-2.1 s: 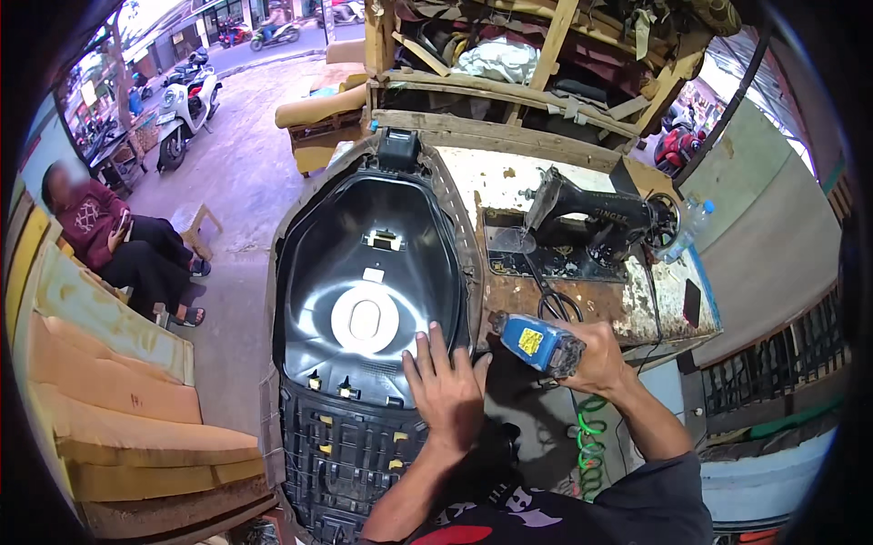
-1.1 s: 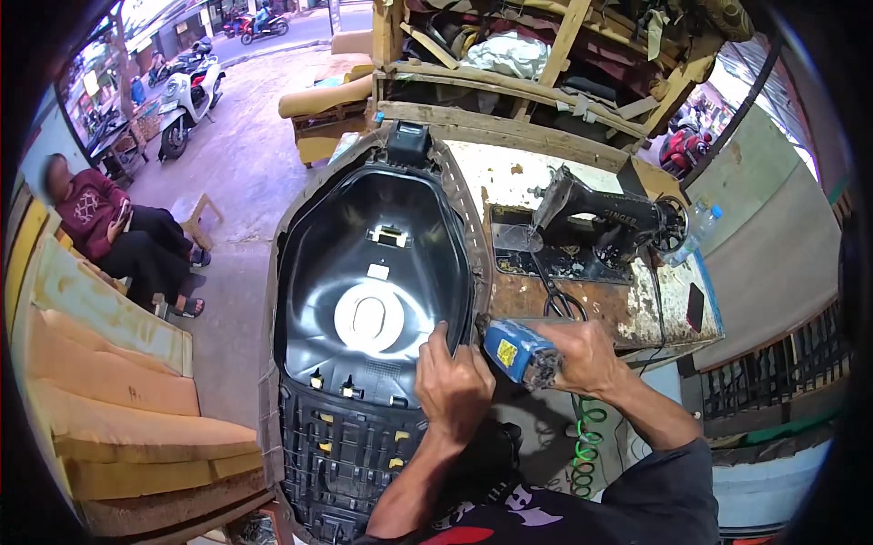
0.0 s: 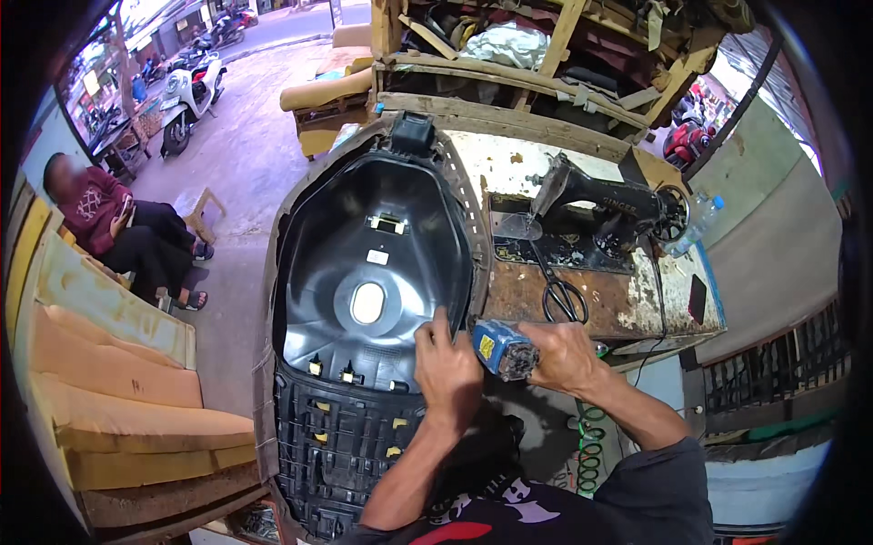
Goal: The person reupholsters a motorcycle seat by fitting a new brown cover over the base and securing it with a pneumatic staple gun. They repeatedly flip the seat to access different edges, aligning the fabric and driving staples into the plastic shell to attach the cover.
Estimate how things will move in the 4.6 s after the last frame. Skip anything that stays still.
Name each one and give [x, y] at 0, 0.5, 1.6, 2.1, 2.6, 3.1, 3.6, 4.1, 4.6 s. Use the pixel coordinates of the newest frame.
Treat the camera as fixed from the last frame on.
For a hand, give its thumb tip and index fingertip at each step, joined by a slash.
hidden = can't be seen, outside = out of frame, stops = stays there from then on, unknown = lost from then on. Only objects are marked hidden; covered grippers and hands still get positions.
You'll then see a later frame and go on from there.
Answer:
motorcycle seat with black base and brown cover: [371, 319] [366, 321] [365, 320] [362, 321] [364, 324] [359, 330] [365, 331] [360, 338] [363, 322]
blue pneumatic staple gun: [506, 350] [502, 365] [504, 381] [504, 375] [487, 391] [494, 397] [492, 399] [591, 274] [602, 275]
left hand: [463, 349]/[456, 343] [458, 359]/[450, 359] [452, 375]/[445, 374] [450, 378]/[443, 374] [447, 385]/[444, 376] [420, 387]/[429, 360] [423, 386]/[432, 365] [305, 329]/[299, 311] [281, 294]/[255, 287]
right hand: [519, 360]/[518, 332] [514, 379]/[516, 347] [512, 393]/[510, 368] [509, 390]/[508, 371] [506, 402]/[507, 386] [504, 408]/[501, 389] [508, 415]/[507, 383] [599, 296]/[608, 271] [537, 310]/[544, 297]

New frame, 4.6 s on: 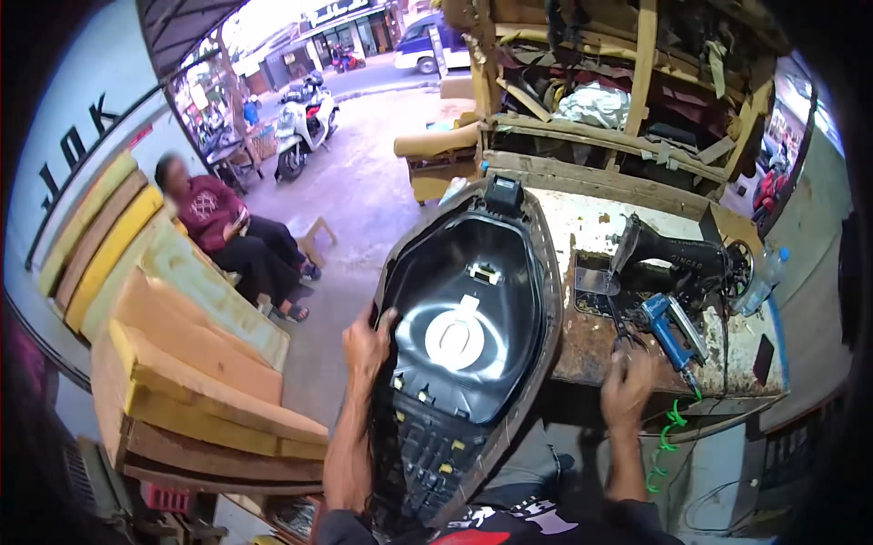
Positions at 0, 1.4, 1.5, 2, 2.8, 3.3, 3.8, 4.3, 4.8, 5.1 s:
motorcycle seat with black base and brown cover: [457, 347] [385, 470] [385, 449] [466, 321] [472, 292] [459, 308] [446, 307] [430, 325] [422, 328] [422, 328]
small metal cutting blade: hidden hidden hidden hidden hidden hidden [532, 357] [507, 383] hidden hidden
left hand: [391, 311]/[369, 302] [307, 402]/[326, 388] [296, 395]/[317, 380] [360, 349]/[366, 320] [426, 442]/[434, 408] [488, 449]/[494, 416] [457, 425]/[456, 414] [474, 416]/[469, 405] [435, 471]/[424, 469] [429, 460]/[402, 449]
right hand: [609, 358]/[617, 348] [542, 421]/[574, 402] [539, 305]/[568, 294] [593, 252]/[574, 245] [545, 359]/[542, 349] [553, 343]/[561, 335] [536, 344]/[536, 338] [507, 374]/[506, 368] [468, 426]/[460, 417] [478, 390]/[483, 387]

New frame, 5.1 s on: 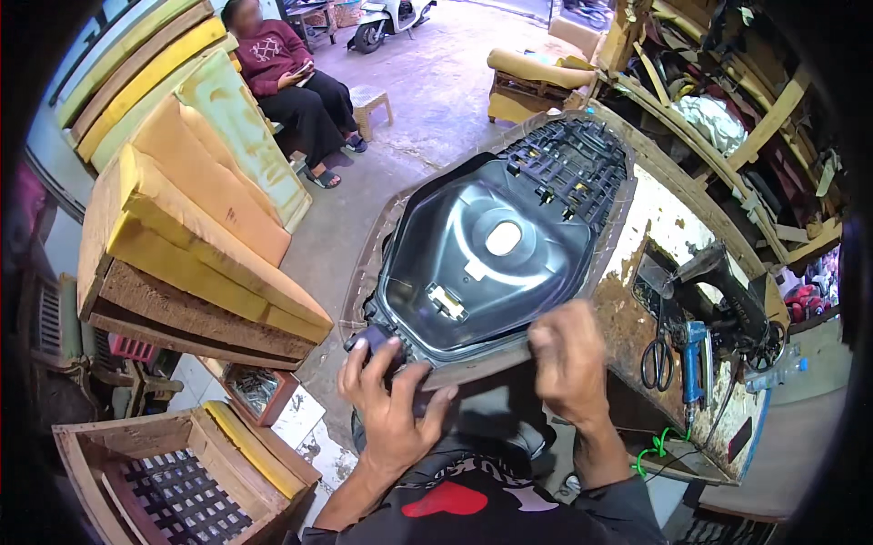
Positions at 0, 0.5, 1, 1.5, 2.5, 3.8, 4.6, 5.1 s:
motorcycle seat with black base and brown cover: [498, 243] [492, 245] [489, 250] [491, 249] [483, 243] [504, 232] [526, 243] [522, 241]
left hand: [445, 391]/[425, 371] [449, 390]/[416, 354] [454, 394]/[426, 359] [452, 397]/[429, 360] [413, 381]/[402, 347] [401, 376]/[390, 355] [479, 387]/[477, 368] [486, 388]/[484, 370]
right hand: [536, 336]/[543, 334] [481, 364]/[487, 358] [491, 408]/[497, 395] [471, 375]/[479, 370] [452, 366]/[454, 357] [442, 348]/[445, 321] [551, 390]/[560, 391] [531, 392]/[555, 393]

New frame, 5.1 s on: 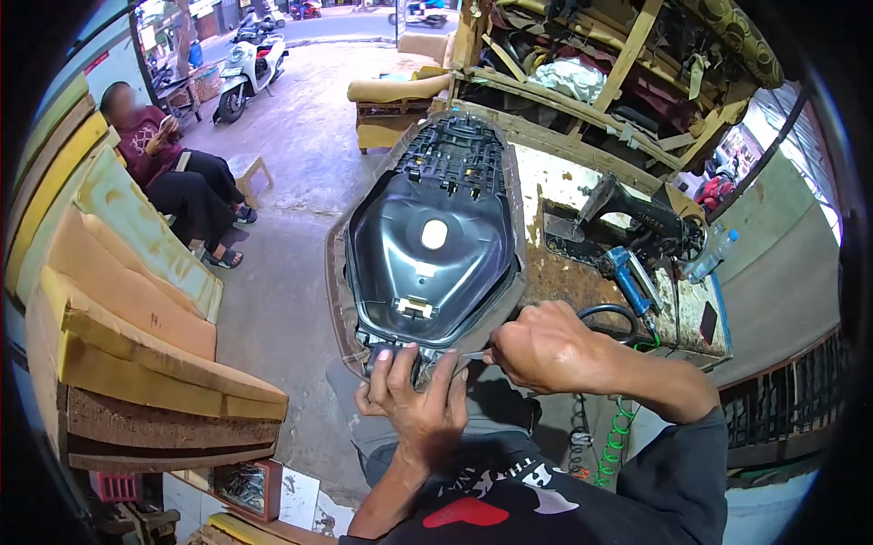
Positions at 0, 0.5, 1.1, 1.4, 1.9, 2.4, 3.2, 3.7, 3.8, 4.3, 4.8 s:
motorcycle seat with black base and brown cover: [434, 238] [433, 240] [445, 219] [443, 214] [425, 215] [424, 237] [426, 233] [425, 232] [425, 230] [426, 226] [426, 222]
blue pneumatic staple gun: [632, 279] [632, 279] [632, 279] [624, 261] [607, 268] [516, 273] [516, 276] [519, 262] [519, 261] [532, 240] [525, 259]
small metal cutting blade: [475, 356] [558, 322] hidden hidden hidden hidden hidden hidden hidden hidden hidden
dark strip of trimmed cover fabric: [610, 312] [531, 417] hidden hidden hidden hidden hidden hidden hidden hidden hidden
left hand: [458, 376]/[449, 362] [447, 379]/[435, 351] [492, 308]/[474, 291] [488, 303]/[466, 291] [487, 306]/[477, 307] [488, 335]/[482, 325] [487, 334]/[483, 326] [487, 329]/[482, 321] [487, 327]/[482, 319] [484, 327]/[479, 314] [487, 321]/[482, 311]
right hand: [499, 360]/[520, 352] [557, 330]/[531, 360] [538, 249]/[536, 233] [605, 279]/[617, 259] [608, 293]/[607, 282] [528, 291]/[533, 298] [527, 300]/[533, 295] [529, 282]/[533, 288] [528, 282]/[533, 286] [531, 268]/[527, 266] [530, 282]/[527, 279]

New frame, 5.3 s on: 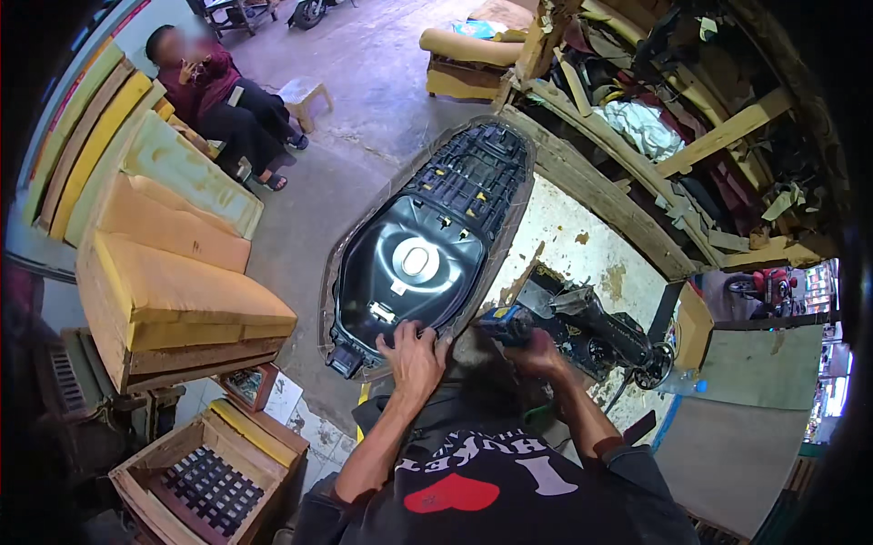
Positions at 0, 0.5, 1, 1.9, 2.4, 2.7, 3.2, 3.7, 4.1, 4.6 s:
blue pneumatic staple gun: [506, 328] [492, 324] [488, 330] [482, 340] [473, 347] [477, 345] [463, 347] [461, 358] [449, 360] [488, 355]
left hand: [448, 339]/[434, 334] [452, 346]/[448, 346] [450, 349]/[446, 348] [436, 358]/[428, 354] [442, 358]/[436, 355] [440, 355]/[433, 354] [440, 359]/[434, 354] [425, 357]/[418, 352] [427, 365]/[418, 357] [400, 349]/[388, 343]
right hand: [500, 349]/[506, 339] [490, 344]/[493, 335] [487, 348]/[492, 340] [477, 360]/[484, 349] [472, 368]/[484, 363] [474, 369]/[483, 362] [465, 368]/[476, 364] [461, 380]/[471, 373] [451, 378]/[468, 377] [482, 379]/[493, 372]

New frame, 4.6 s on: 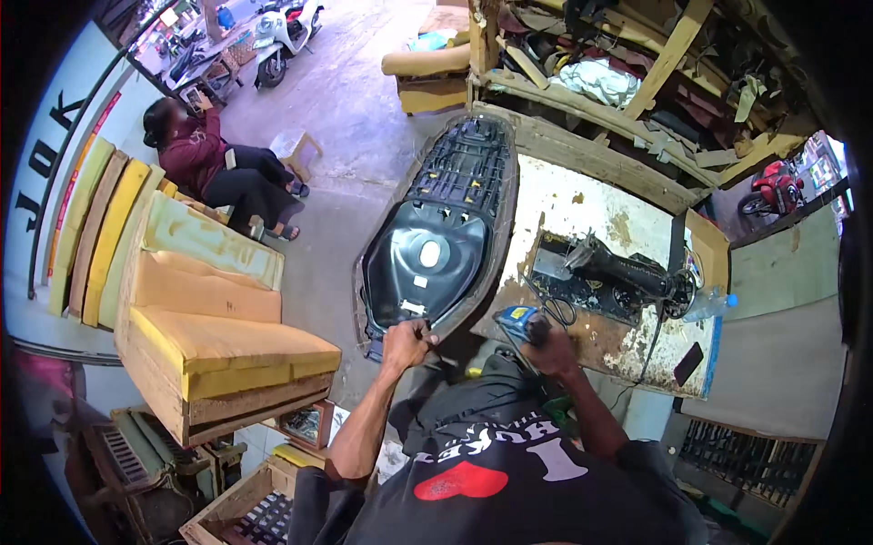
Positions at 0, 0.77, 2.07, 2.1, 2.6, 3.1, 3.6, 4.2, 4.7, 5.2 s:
motorcycle seat with black base and brown cover: [439, 238] [468, 213] [477, 210] [477, 211] [475, 213] [467, 200] stops
blue pneumatic staple gun: [522, 324] [537, 302] [531, 318] [530, 320] [546, 333] [550, 339] [527, 328] [532, 317] [562, 335] [555, 339]
left hand: [441, 339]/[429, 337] [504, 311]/[494, 302] [505, 323]/[505, 316] [506, 323]/[504, 317] [508, 320]/[508, 314] [495, 297]/[497, 277] [428, 257]/[421, 253] [424, 249]/[420, 239] [423, 250]/[416, 242] [431, 272]/[411, 242]
right hand: [522, 348]/[531, 340] [540, 323]/[552, 317] [537, 342]/[553, 337] [539, 342]/[554, 338] [546, 353]/[558, 349] [544, 359]/[556, 353] [528, 351]/[538, 343] [540, 338]/[556, 333] [556, 359]/[572, 360] [541, 360]/[549, 354]

